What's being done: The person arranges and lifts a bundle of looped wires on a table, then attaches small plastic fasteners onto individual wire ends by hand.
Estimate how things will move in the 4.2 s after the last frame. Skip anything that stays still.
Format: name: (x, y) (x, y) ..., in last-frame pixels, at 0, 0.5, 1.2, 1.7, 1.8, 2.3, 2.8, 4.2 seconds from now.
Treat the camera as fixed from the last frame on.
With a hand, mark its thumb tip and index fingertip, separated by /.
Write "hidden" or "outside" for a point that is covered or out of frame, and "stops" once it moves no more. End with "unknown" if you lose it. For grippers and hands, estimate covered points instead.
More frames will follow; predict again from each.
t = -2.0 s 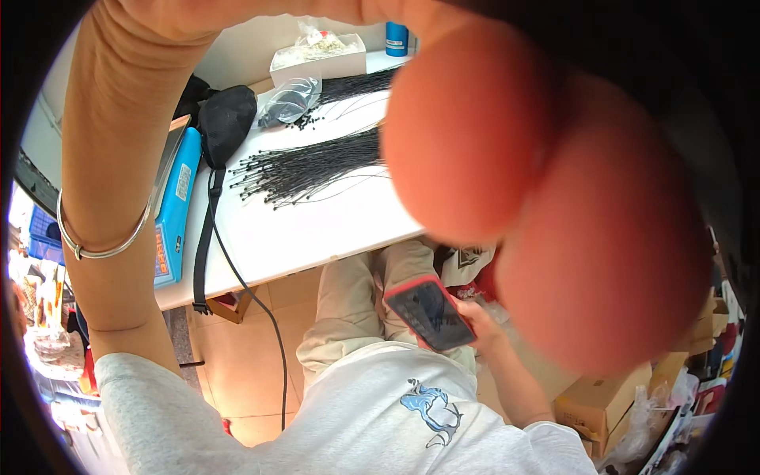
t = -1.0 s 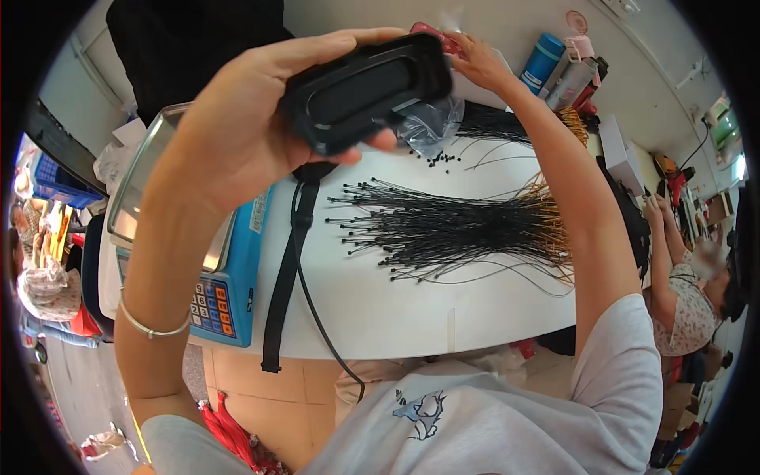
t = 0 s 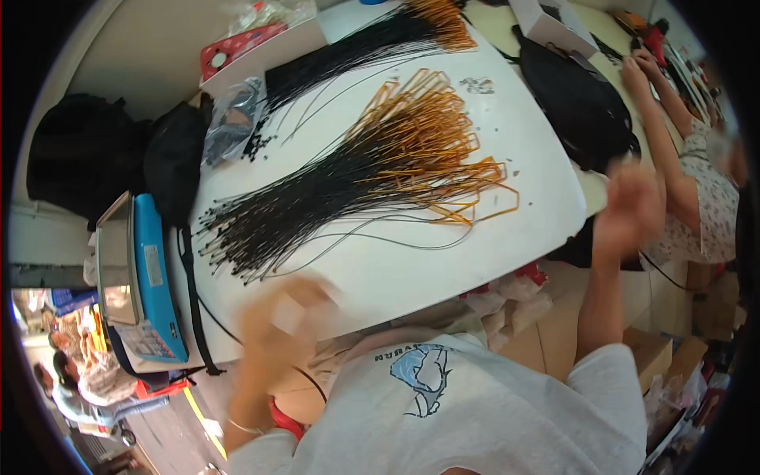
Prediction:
single black wire with orange loop: hidden hidden hidden hidden hidden (390, 66) (388, 38) (345, 83)
left hand: (314, 295)/(321, 286) (420, 356)/(414, 343) (286, 351)/(297, 355) (270, 323)/(278, 325) (290, 344)/(294, 340) (357, 442)/(369, 422) (304, 218)/(331, 197) (255, 103)/(271, 92)
right hand: (630, 178)/(612, 172) (621, 254)/(623, 240) (438, 184)/(459, 144) (444, 194)/(464, 150) (471, 206)/(490, 161) (487, 71)/(486, 61) (452, 18)/(456, 17) (501, 89)/(491, 68)

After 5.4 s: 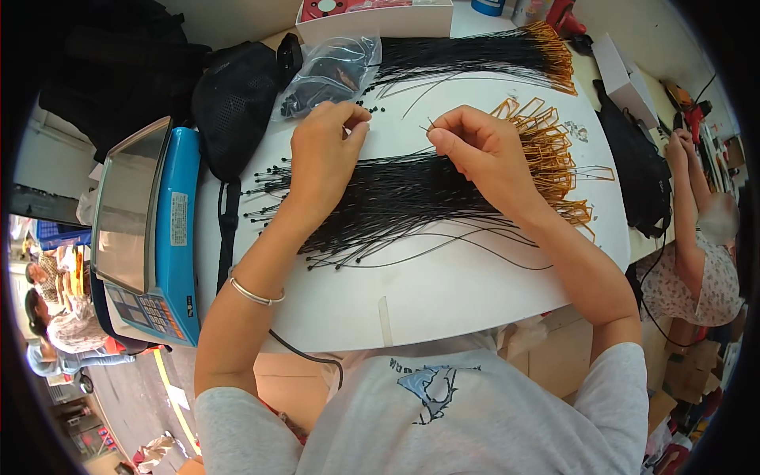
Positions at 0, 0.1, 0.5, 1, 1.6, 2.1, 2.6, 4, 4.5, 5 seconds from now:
single black wire with orange loop: (528, 160) (522, 162) (520, 159) (519, 146) stops
small black plastic fastener: hidden hidden (386, 121) (419, 134) (426, 136) (431, 139) stops
left hand: (365, 129)/(364, 121) (362, 129)/(360, 126) (381, 130)/(381, 125) (417, 137)/(418, 129) (422, 139)/(423, 130) (420, 144)/(421, 136) (423, 138)/(425, 129) (425, 142)/(420, 95) (425, 146)/(431, 99) (421, 149)/(429, 102)

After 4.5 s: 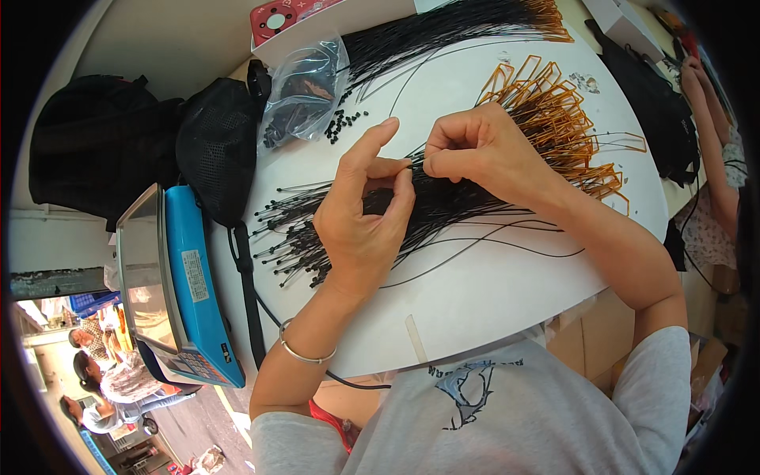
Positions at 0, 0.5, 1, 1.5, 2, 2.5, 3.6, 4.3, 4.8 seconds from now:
left hand: (400, 178)/(386, 122) (397, 182)/(384, 127) (401, 178)/(368, 120) (409, 172)/(366, 119) (406, 175)/(361, 118) (404, 177)/(361, 118) (395, 176)/(351, 127) (405, 174)/(363, 126) unknown
right hand: (435, 168)/(438, 177) (429, 172)/(432, 179) (431, 169)/(432, 177) (434, 162)/(437, 172) (435, 163)/(441, 179) (434, 167)/(440, 179) (436, 160)/(434, 160) (445, 173)/(445, 175) (451, 176)/(452, 178)

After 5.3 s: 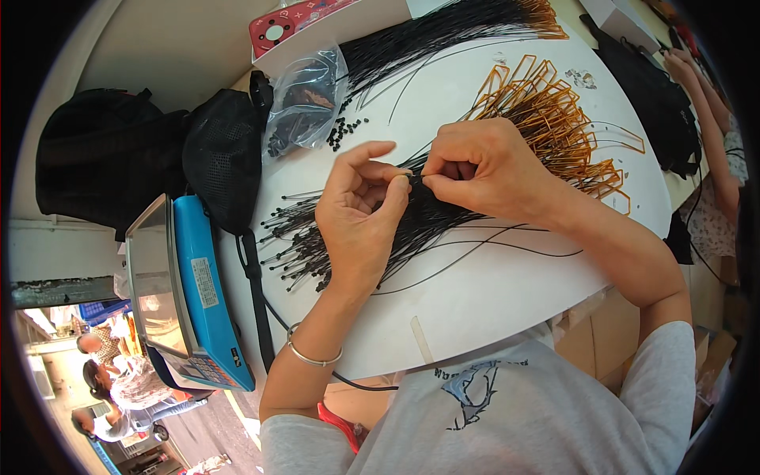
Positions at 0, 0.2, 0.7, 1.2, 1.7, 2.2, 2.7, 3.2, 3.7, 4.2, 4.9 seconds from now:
bundle of black wires with orange loops: (430, 208) (430, 208) (430, 208) (430, 208) (430, 208) (430, 208) (430, 208) (430, 208) (430, 208) (459, 206) (505, 181)
single black wire with orange loop: (522, 139) (526, 138) (525, 140) (534, 147) (529, 149) (534, 147) (524, 151) (523, 150) (462, 201) hidden hidden
small black plastic fastener: (408, 175) (412, 175) (408, 174) (417, 176) (417, 180) (418, 177) (413, 182) (367, 152) (311, 240) hidden hidden
left hand: (406, 182)/(383, 146) (406, 184)/(401, 163) (398, 183)/(398, 174) (408, 186)/(407, 179) (407, 192)/(406, 185) (411, 187)/(410, 178) (404, 194)/(403, 188) (366, 163)/(365, 157) (303, 241)/(296, 232) (485, 329)/(470, 242) (583, 243)/(575, 141)
right hand: (441, 182)/(444, 184) (441, 180)/(448, 182) (443, 175)/(441, 177) (446, 166)/(452, 175) (445, 178)/(448, 181) (451, 175)/(449, 176) (438, 183)/(436, 185) (482, 168)/(477, 157) (487, 197)/(480, 165) (531, 258)/(505, 203) (695, 159)/(666, 112)

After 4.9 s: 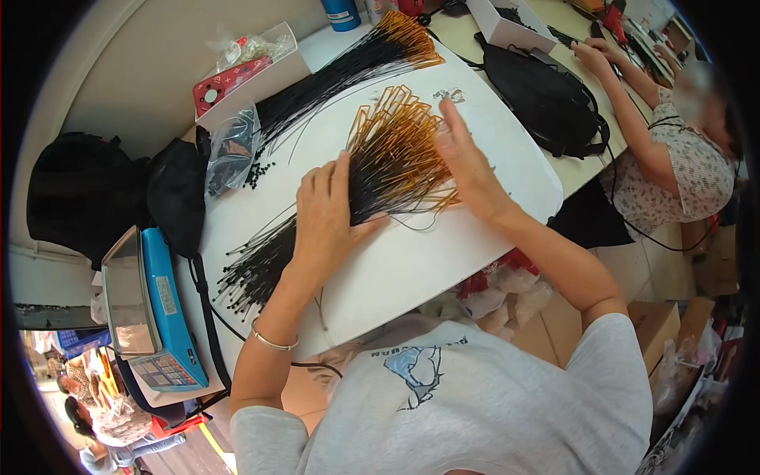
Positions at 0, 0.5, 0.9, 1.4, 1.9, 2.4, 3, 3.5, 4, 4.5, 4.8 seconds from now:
bundle of black wires with orange loops: (354, 196) (314, 234) (315, 231) (314, 236) (312, 237) (316, 249) (272, 197) (197, 163) (241, 164) (206, 174) (76, 69)
left hand: (381, 226)/(345, 159) (339, 237)/(295, 173) (273, 275)/(258, 235) (260, 279)/(254, 276) (273, 306)/(264, 290) (274, 306)/(267, 300) (233, 285)/(221, 287) (74, 167)/(80, 196) (159, 176)/(163, 195) unknown
right hand: (444, 132)/(451, 105) (336, 122)/(349, 86) (301, 264)/(256, 214) (281, 265)/(271, 255) (292, 268)/(279, 260) (300, 296)/(289, 279) (248, 276)/(213, 225) (325, 464)/(279, 290) (213, 306)/(199, 221) (46, 341)/(31, 285) unknown

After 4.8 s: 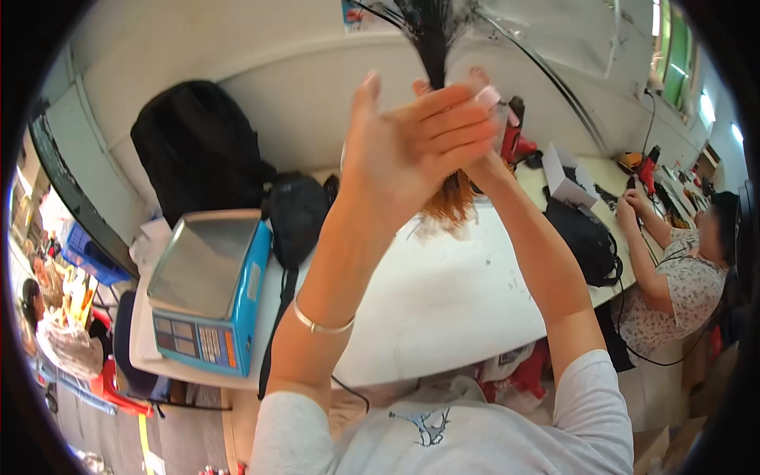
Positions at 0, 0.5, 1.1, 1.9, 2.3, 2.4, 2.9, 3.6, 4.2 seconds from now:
bundle of black wires with orange loops: (439, 101) (424, 143) (467, 146) (441, 170) (455, 164) (464, 164) (453, 158) (461, 166) (420, 91)
left hand: (402, 74)/(463, 90) (443, 54)/(449, 72) (494, 71)/(495, 92) (490, 85)/(479, 98) (501, 95)/(489, 102) (510, 93)/(498, 99) (496, 86)/(483, 95) (469, 64)/(465, 81) (347, 64)/(350, 72)
right hand: (408, 94)/(404, 112) (405, 168)/(417, 188) outside (397, 76)/(402, 47) outside outside (485, 36)/(468, 18) (434, 74)/(431, 21) (436, 106)/(438, 103)

